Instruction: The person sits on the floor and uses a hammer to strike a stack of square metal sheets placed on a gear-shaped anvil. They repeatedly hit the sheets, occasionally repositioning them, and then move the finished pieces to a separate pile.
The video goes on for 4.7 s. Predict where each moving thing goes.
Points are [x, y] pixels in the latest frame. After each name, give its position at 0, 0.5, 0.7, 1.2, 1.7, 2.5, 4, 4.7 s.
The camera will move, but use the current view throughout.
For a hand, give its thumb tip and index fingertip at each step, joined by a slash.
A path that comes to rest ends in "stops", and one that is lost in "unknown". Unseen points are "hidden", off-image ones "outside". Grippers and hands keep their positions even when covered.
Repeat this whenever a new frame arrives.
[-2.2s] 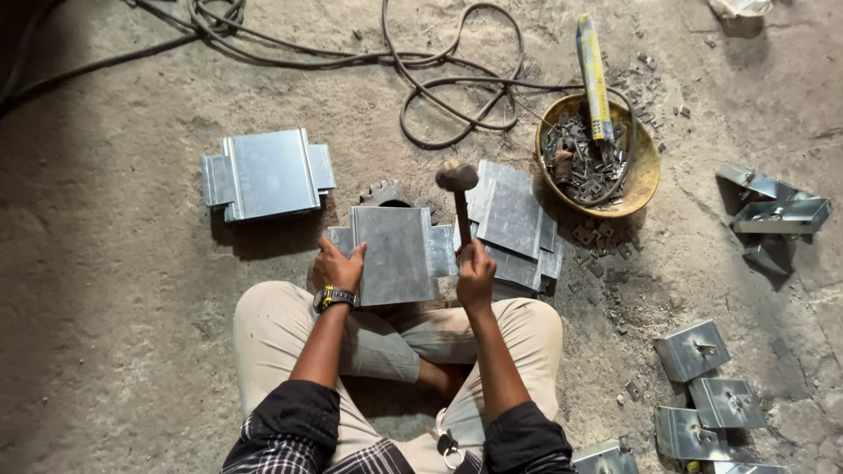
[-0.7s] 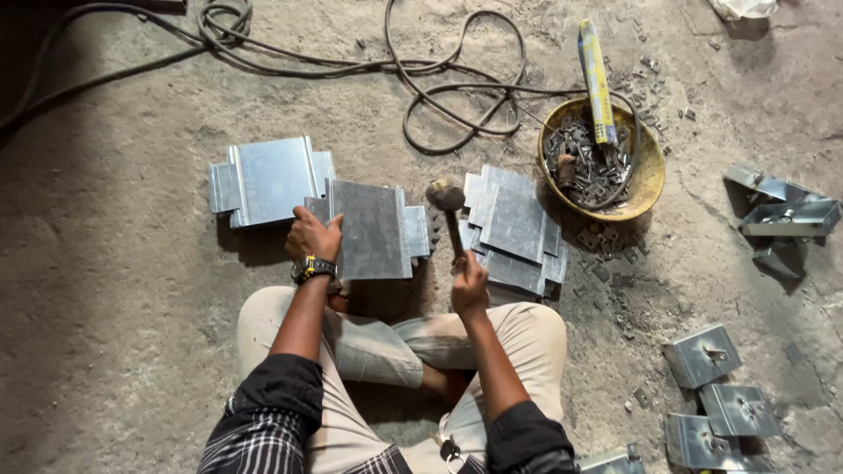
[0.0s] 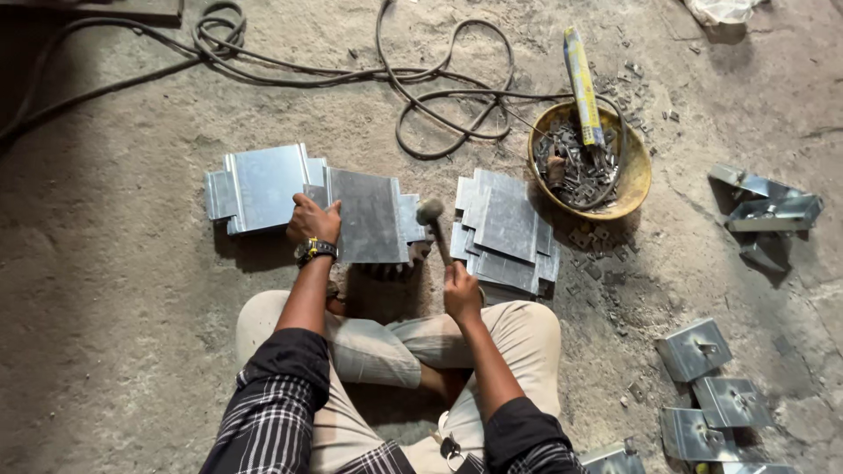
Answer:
wooden-handled hammer: [436, 229] [472, 221] [483, 224] [467, 225] [446, 245] [734, 203] [653, 189] [598, 185]
square metal sheet with side tabs: [365, 217] [395, 246] [402, 261] [395, 244] [400, 261] stops
left hand: [340, 210]/[308, 213] [413, 299]/[398, 291] [430, 271]/[419, 250] [370, 249]/[352, 221] [365, 265]/[321, 244] [365, 266]/[338, 262] [363, 262]/[336, 257] [361, 260]/[337, 258]
right hand: [449, 270]/[449, 276] [477, 262]/[468, 272] [486, 261]/[477, 270] [474, 261]/[470, 275] [454, 277]/[452, 289] [568, 222]/[547, 203] [518, 235]/[507, 224] [500, 250]/[488, 238]

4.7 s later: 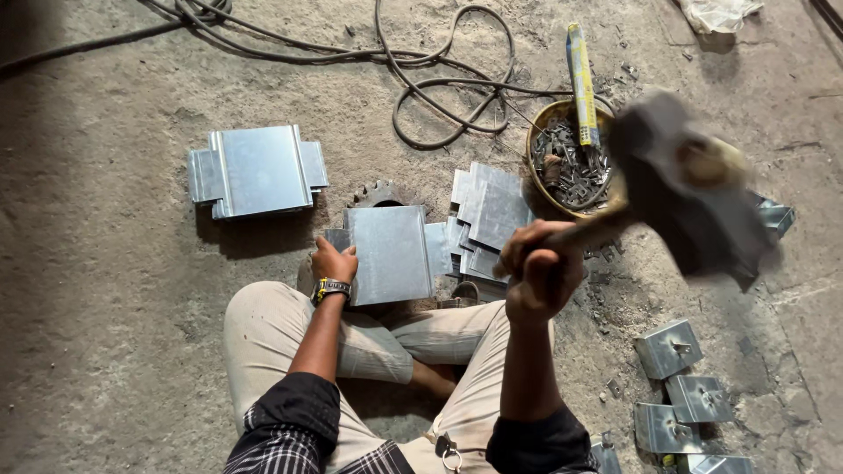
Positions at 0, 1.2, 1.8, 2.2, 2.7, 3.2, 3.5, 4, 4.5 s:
wooden-handled hammer: [645, 204] [525, 183] [458, 199] [666, 270] [601, 174] [448, 211] [765, 238] [503, 184] [438, 228]
square metal sheet with side tabs: [389, 254] [389, 252] [387, 243] [385, 239] [386, 232] [388, 233] [389, 234] [389, 231] [392, 223]
left hand: [351, 248]/[325, 244] [353, 245]/[326, 241] [348, 237]/[324, 233] [348, 234]/[324, 232] [349, 231]/[324, 229] [351, 228]/[326, 226] [351, 228]/[326, 226] [351, 224]/[328, 222] [354, 217]/[332, 215]
right hand: [536, 262]/[518, 246] [498, 248]/[492, 259] [466, 248]/[461, 262] [533, 275]/[523, 250] [544, 246]/[527, 252] [461, 251]/[450, 268] [612, 244]/[593, 234] [498, 251]/[486, 263] [454, 263]/[452, 270]

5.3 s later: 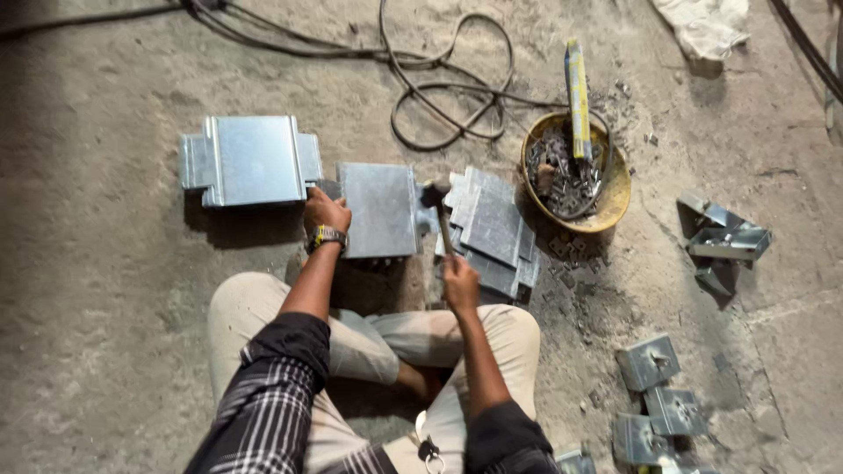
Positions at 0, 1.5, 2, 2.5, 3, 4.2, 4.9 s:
wooden-handled hammer: [440, 213] [443, 216] [732, 304] [752, 182] [473, 192] [573, 254] [560, 252]
square metal sheet with side tabs: [378, 209] [381, 198] [382, 196] [381, 187] [380, 184] [378, 181] [375, 179]
left hand: [343, 203]/[321, 200] [343, 190]/[316, 185] [346, 189]/[322, 186] [344, 182]/[321, 180] [344, 177]/[320, 174] [341, 175]/[319, 172] [339, 171]/[316, 169]
right hand: [449, 257]/[442, 267] [450, 261]/[447, 270] [548, 263]/[546, 246] [602, 259]/[594, 254] [474, 257]/[468, 263] [492, 264]/[491, 259] [488, 265]/[486, 259]

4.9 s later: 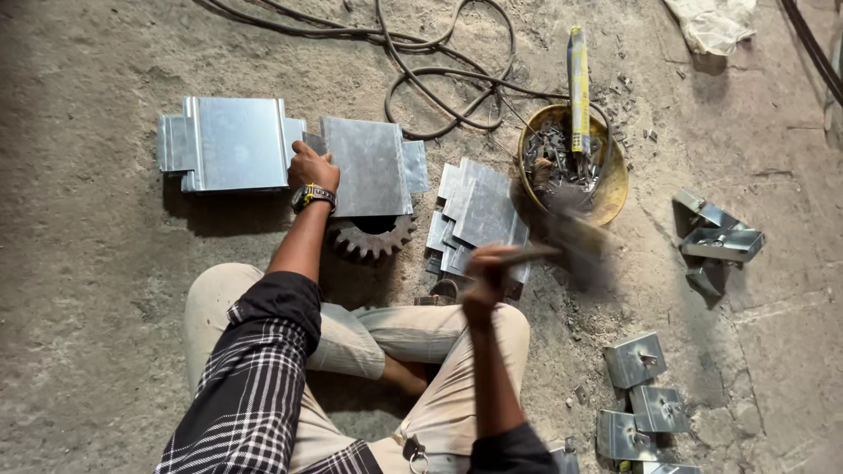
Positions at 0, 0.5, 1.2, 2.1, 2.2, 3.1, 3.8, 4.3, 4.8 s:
wooden-handled hammer: [556, 250] [593, 219] [425, 212] [419, 214] [436, 208] [435, 223] [417, 218] [424, 216] [425, 219]
square metal sheet with side tabs: [366, 167] [363, 170] [359, 167] [360, 200] [365, 198] [364, 198] [363, 212] [365, 221] [365, 223]
left hand: [328, 158]/[304, 155] [327, 159]/[301, 155] [322, 159]/[297, 155] [323, 188]/[298, 183] [324, 187]/[299, 183] [326, 188]/[298, 180] [324, 203]/[297, 196] [322, 207]/[296, 199] [323, 209]/[296, 203]
right hand: [482, 262]/[479, 255] [509, 257]/[505, 261] [437, 259]/[433, 266] [434, 261]/[432, 273] [440, 264]/[433, 274] [440, 276]/[433, 282] [437, 266]/[431, 274] stops

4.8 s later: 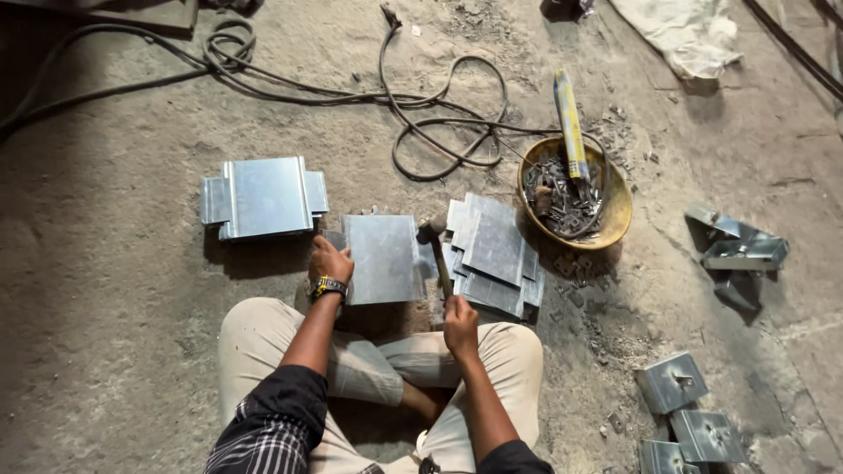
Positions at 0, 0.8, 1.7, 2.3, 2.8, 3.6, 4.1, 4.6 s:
wooden-handled hammer: [436, 249] [425, 238] [422, 242] [453, 226] [434, 239] [429, 238] [433, 230] [443, 227]
right hand: [450, 292]/[445, 302] [447, 281]/[443, 289] [444, 283]/[441, 291] [456, 289]/[450, 296] [450, 290]/[448, 299] [449, 279]/[445, 284] [451, 281]/[446, 276] [456, 279]/[453, 269]

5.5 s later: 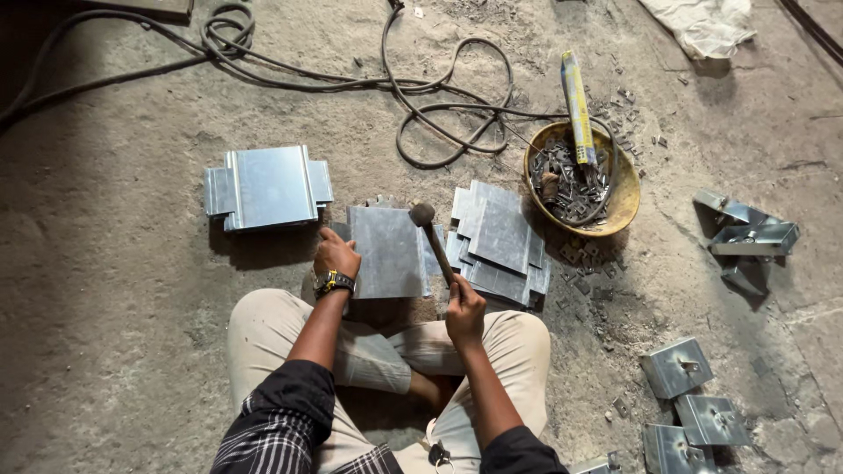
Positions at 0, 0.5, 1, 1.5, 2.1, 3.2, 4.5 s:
wooden-handled hammer: [431, 234] [433, 239] [427, 244] [455, 224] [434, 240] [495, 236] [424, 250]
square metal sheet with side tabs: [389, 252] [381, 239] [378, 232] [367, 228] [366, 219] [401, 242] [381, 257]
left hand: [351, 243]/[329, 240] [346, 230]/[326, 229] [345, 225]/[323, 222] [336, 212]/[315, 205] [333, 202]/[313, 195] [362, 266]/[371, 263] [385, 287]/[381, 225]
right hand: [454, 285]/[451, 277] [455, 284]/[452, 279] [452, 287]/[446, 286] [465, 276]/[458, 269] [457, 282]/[453, 278] [495, 279]/[488, 289] [424, 286]/[431, 267]

